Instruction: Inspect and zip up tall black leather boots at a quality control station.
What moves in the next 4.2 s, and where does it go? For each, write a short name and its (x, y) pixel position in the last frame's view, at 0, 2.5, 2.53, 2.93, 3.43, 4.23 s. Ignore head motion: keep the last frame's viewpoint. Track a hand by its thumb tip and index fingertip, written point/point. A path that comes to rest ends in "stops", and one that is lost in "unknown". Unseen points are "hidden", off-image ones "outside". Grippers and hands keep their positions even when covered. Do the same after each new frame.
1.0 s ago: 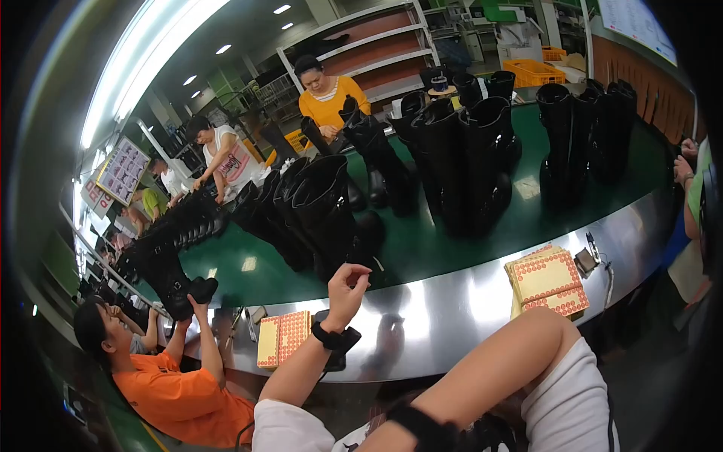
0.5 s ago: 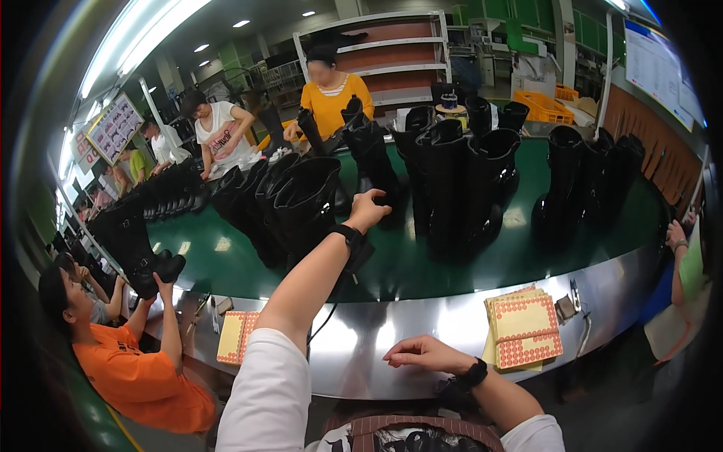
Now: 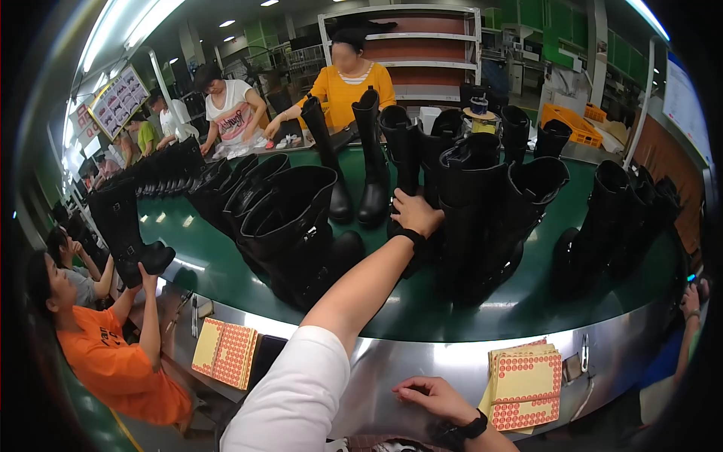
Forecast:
tall black quilted leather boot: (406, 175) (363, 366) (363, 366) (363, 366) (363, 366) (329, 368)
tall black quilted leather boot: (438, 153) (545, 306) (546, 303) (517, 316) (511, 317) (493, 341)
left hand: (439, 209)/(418, 198) (181, 288)/(183, 287) (179, 285)/(181, 286) (184, 281)/(185, 284) (192, 280)/(194, 282) (348, 433)/(351, 396)
right hand: (401, 392)/(394, 391) (464, 405)/(480, 376) (464, 404)/(481, 375) (452, 410)/(469, 377) (453, 409)/(470, 376) (428, 425)/(435, 401)

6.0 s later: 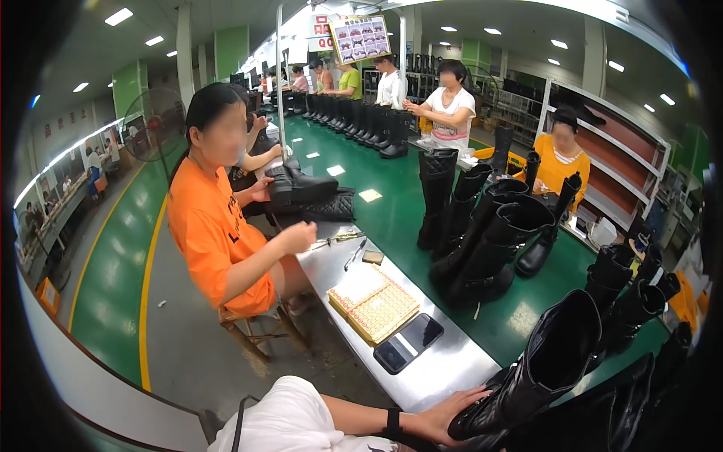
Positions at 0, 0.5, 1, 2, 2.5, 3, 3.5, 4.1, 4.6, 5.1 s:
tall black quilted leather boot: (535, 371) (539, 372) (539, 373) (493, 355) (492, 359) (488, 357) (497, 361) (480, 354) (482, 354) (513, 371)
left hand: (474, 444)/(502, 397) (464, 441)/(488, 391) (466, 443)/(489, 393) (445, 430)/(454, 414) (446, 431)/(457, 409) (445, 429)/(456, 408) (448, 435)/(457, 417) (443, 438)/(453, 416) (441, 436)/(452, 420) (450, 450)/(467, 424)
right hand: (497, 449)/(498, 450) (502, 448)/(505, 445) (497, 446)/(508, 439) outside/(546, 437) outside/(536, 447) outside unknown

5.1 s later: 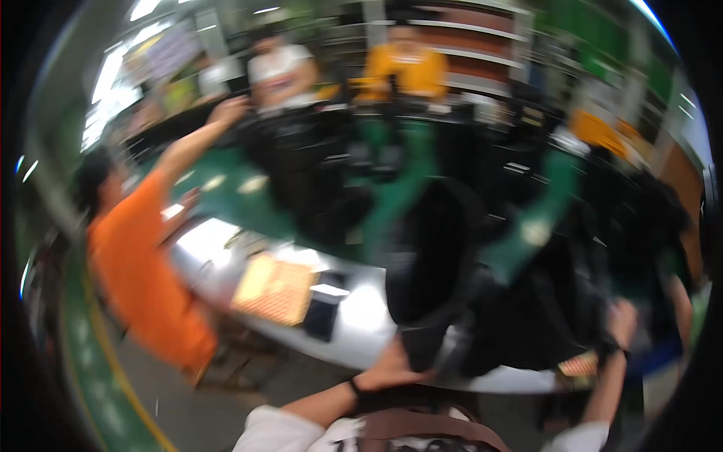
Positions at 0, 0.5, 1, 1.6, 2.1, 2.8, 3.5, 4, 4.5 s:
tall black quilted leather boot: (429, 277) (436, 267) (438, 274) (413, 281) stops
tall black quilted leather boot: (537, 299) (519, 304) (527, 305) (539, 321) (535, 303) (550, 315) (532, 296) (516, 294) (541, 272)
left hand: (429, 375)/(428, 343) (430, 360)/(414, 304) (431, 364)/(413, 306) (278, 244)/(286, 237) (384, 340)/(386, 333) (390, 342)/(391, 333) (375, 346)/(380, 337) (379, 329)/(376, 330) (377, 333)/(372, 336)
right hand: (610, 311)/(615, 307) (476, 357)/(497, 332) (473, 350)/(491, 333) (475, 361)/(489, 344) (466, 357)/(488, 337) (485, 350)/(500, 336) (455, 359)/(473, 340) (470, 342)/(484, 326) (495, 338)/(506, 325)

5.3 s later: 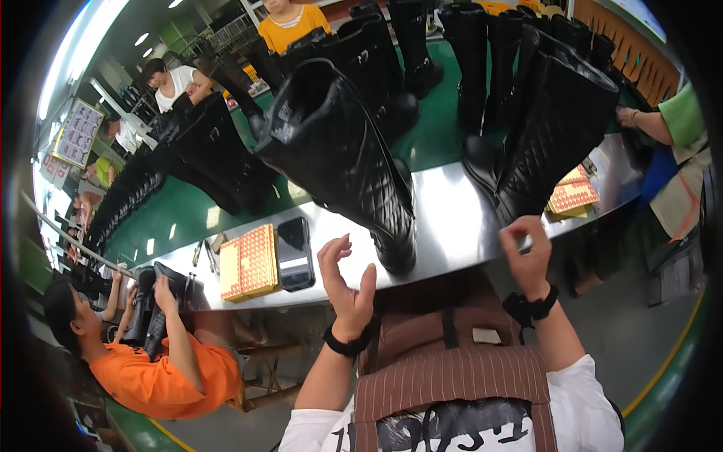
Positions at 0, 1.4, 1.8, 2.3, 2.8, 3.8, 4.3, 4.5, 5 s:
tall black quilted leather boot: (350, 164) (355, 164) (330, 168) (316, 186) (328, 180) (307, 184) (305, 158) stops
tall black quilted leather boot: (542, 136) (542, 136) (542, 136) (542, 136) (542, 136) (542, 136) (510, 135) (509, 130) (511, 122)
left hand: (363, 264)/(343, 238) (331, 286)/(341, 245) (303, 171)/(231, 128) (393, 268)/(377, 247) (393, 263)/(375, 246) (362, 270)/(341, 262) (486, 202)/(447, 146) (467, 175)/(451, 148) (466, 187)/(446, 145)
right hand: (509, 229)/(520, 223) (401, 124)/(402, 137) (398, 165)/(400, 166) (401, 244)/(411, 246) (401, 218)/(408, 237) (552, 179)/(590, 145) (495, 223)/(502, 193) (578, 183)/(637, 123) (554, 128)/(600, 88)

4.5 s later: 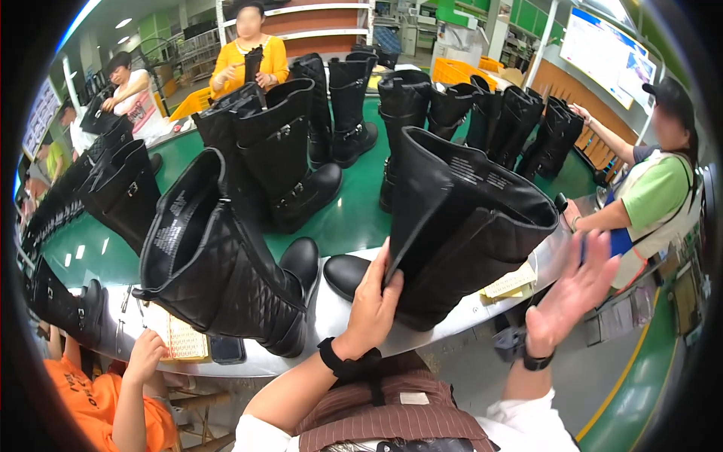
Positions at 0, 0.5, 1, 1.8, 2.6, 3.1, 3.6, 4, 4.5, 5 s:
tall black quilted leather boot: (232, 266) (232, 266) (232, 266) (232, 266) (225, 293) (216, 335) (224, 349) (225, 360) (229, 347) (228, 340)
tall black quilted leather boot: (452, 232) (458, 231) (469, 230) (458, 220) (470, 250) (494, 219) stops
left hand: (401, 276)/(387, 243) (399, 288)/(382, 240) (392, 310)/(387, 309) (374, 361)/(377, 355) (318, 336)/(308, 315) (332, 357)/(322, 337) (344, 382)/(333, 353) (355, 385)/(351, 363) (357, 381)/(357, 368) (347, 377)/(347, 365)
right hand: (519, 304)/(596, 243) (504, 253)/(569, 220) (418, 330)/(429, 296) (420, 327)/(422, 305) (432, 311)/(427, 291) (456, 320)/(483, 311) (368, 311)/(371, 290) (362, 299)/(368, 284) (359, 288)/(369, 280) (369, 278)/(375, 277)

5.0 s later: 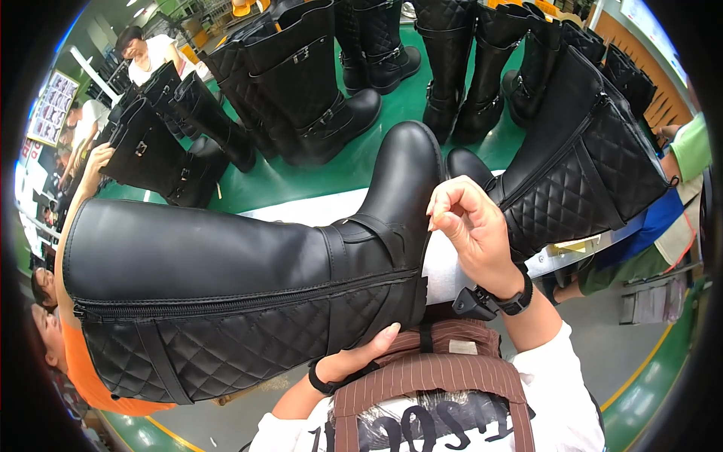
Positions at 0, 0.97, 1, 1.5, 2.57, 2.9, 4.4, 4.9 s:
tall black quilted leather boot: (260, 288) (276, 262) (280, 265) (207, 289) (230, 301) (225, 257) (403, 207) (314, 219)
tall black quilted leather boot: (574, 164) (574, 164) (574, 164) (574, 164) (574, 164) (574, 164) (526, 177) (441, 178)
small round red sticker: hidden hidden hidden hidden (390, 250) (371, 211) hidden hidden
left hand: (391, 331)/(392, 315) (369, 309)/(357, 288) (373, 312)/(364, 292) (382, 317)/(370, 286) (373, 345)/(373, 317) (372, 296)/(367, 279) (450, 280)/(404, 223) (446, 251)/(351, 191)
right hand: (430, 218)/(436, 217) (525, 188)/(522, 182) (519, 186)/(517, 180) (513, 174)/(512, 170) (396, 252)/(413, 238) (600, 293)/(635, 280) (579, 184)/(584, 132) (447, 136)/(434, 58)

